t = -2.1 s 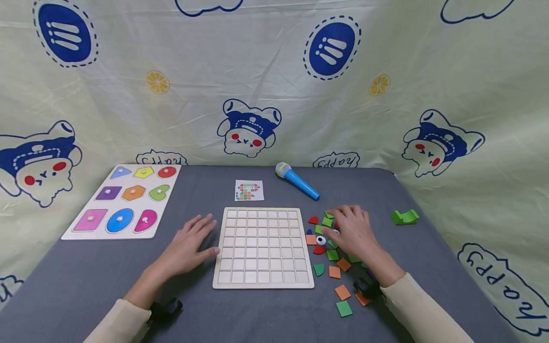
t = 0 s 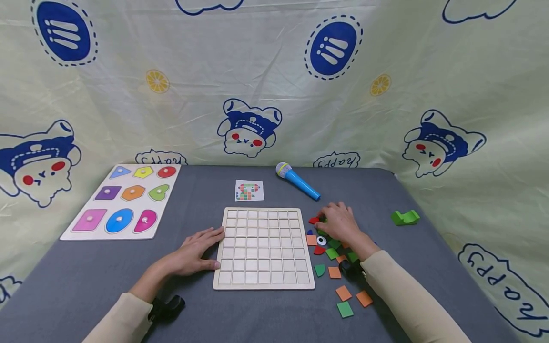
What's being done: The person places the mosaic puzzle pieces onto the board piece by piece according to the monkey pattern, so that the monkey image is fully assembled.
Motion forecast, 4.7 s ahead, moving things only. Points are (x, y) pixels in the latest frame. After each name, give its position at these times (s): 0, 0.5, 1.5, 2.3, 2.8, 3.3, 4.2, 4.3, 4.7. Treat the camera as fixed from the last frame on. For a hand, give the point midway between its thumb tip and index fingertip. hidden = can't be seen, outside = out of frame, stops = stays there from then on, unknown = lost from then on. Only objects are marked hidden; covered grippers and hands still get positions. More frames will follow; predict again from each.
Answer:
red quarter-circle tile: (314, 220) (310, 218) (254, 220) (242, 222) stops
right hand: (325, 220) (321, 218) (267, 219) (255, 222) (255, 221) (277, 217) (331, 226) stops

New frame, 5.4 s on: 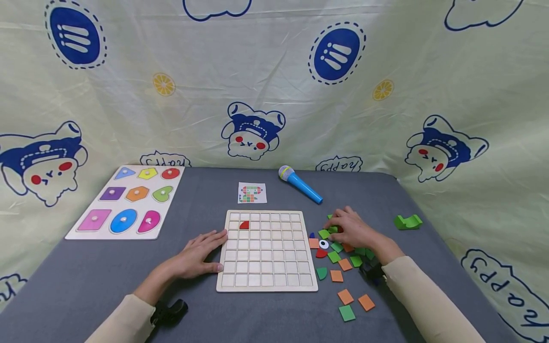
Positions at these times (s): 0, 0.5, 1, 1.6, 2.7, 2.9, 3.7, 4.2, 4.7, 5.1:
light green square tile: (324, 233) (305, 226) (272, 225) (256, 225) stops
light green square tile: (333, 230) (333, 230) (333, 230) (333, 230) (333, 230) (333, 230) (333, 230) (331, 230) (329, 229) (311, 225)
right hand: (334, 232) (317, 226) (285, 225) (269, 224) (282, 221) (298, 222) (340, 228) (341, 229) (338, 229) (320, 225)

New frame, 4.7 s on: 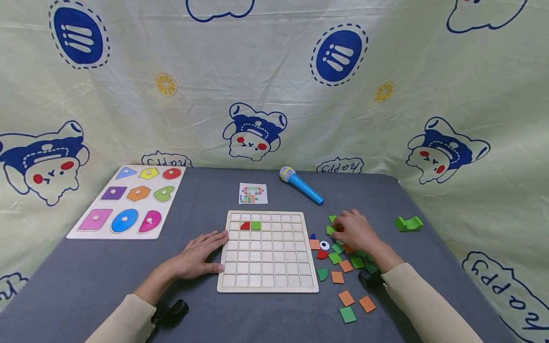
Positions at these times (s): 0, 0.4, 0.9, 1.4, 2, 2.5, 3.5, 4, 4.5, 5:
light green square tile: (330, 231) (312, 226) (282, 225) (267, 225) stops
light green square tile: (333, 218) (333, 218) (333, 218) (333, 218) (333, 218) (333, 218) (333, 218) (333, 219) (334, 221) (319, 221)
right hand: (339, 230) (322, 226) (292, 224) (277, 225) (276, 226) (285, 221) (339, 218) (342, 219) (343, 220) (329, 221)

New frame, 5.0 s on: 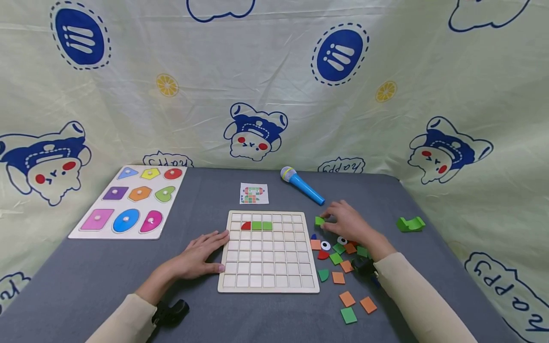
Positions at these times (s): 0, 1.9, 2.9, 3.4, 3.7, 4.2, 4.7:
light green square tile: (320, 221) (277, 226) stops
right hand: (330, 221) (288, 226) (329, 224) (351, 230) (360, 235) (360, 239) (358, 239)

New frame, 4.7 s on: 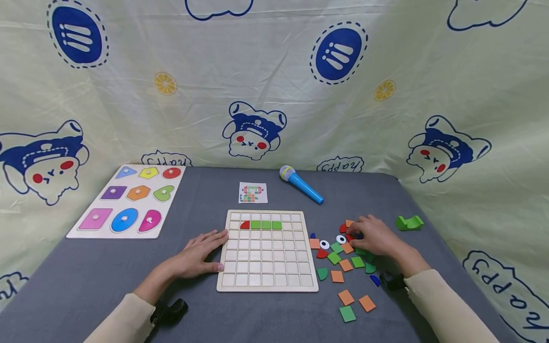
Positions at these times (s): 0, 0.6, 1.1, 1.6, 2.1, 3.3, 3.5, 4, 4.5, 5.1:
red quarter-circle tile: (350, 237) (336, 231) (300, 224) (288, 222) stops
right hand: (356, 238) (343, 233) (307, 226) (295, 224) (293, 225) (320, 222) (324, 225) (322, 234) stops

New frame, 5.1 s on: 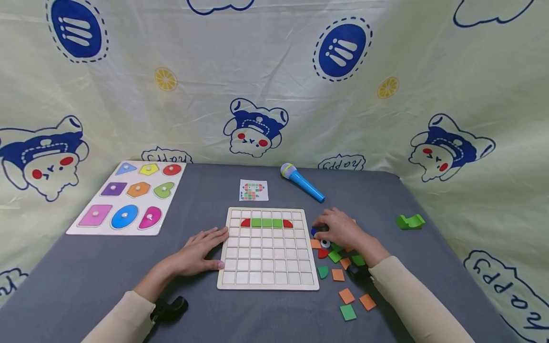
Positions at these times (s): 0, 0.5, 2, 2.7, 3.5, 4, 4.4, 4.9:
blue semicircle tile: (313, 232) (306, 228) (237, 230) stops
right hand: (322, 231) (315, 230) (248, 231) (258, 226) (334, 220) (358, 220) stops

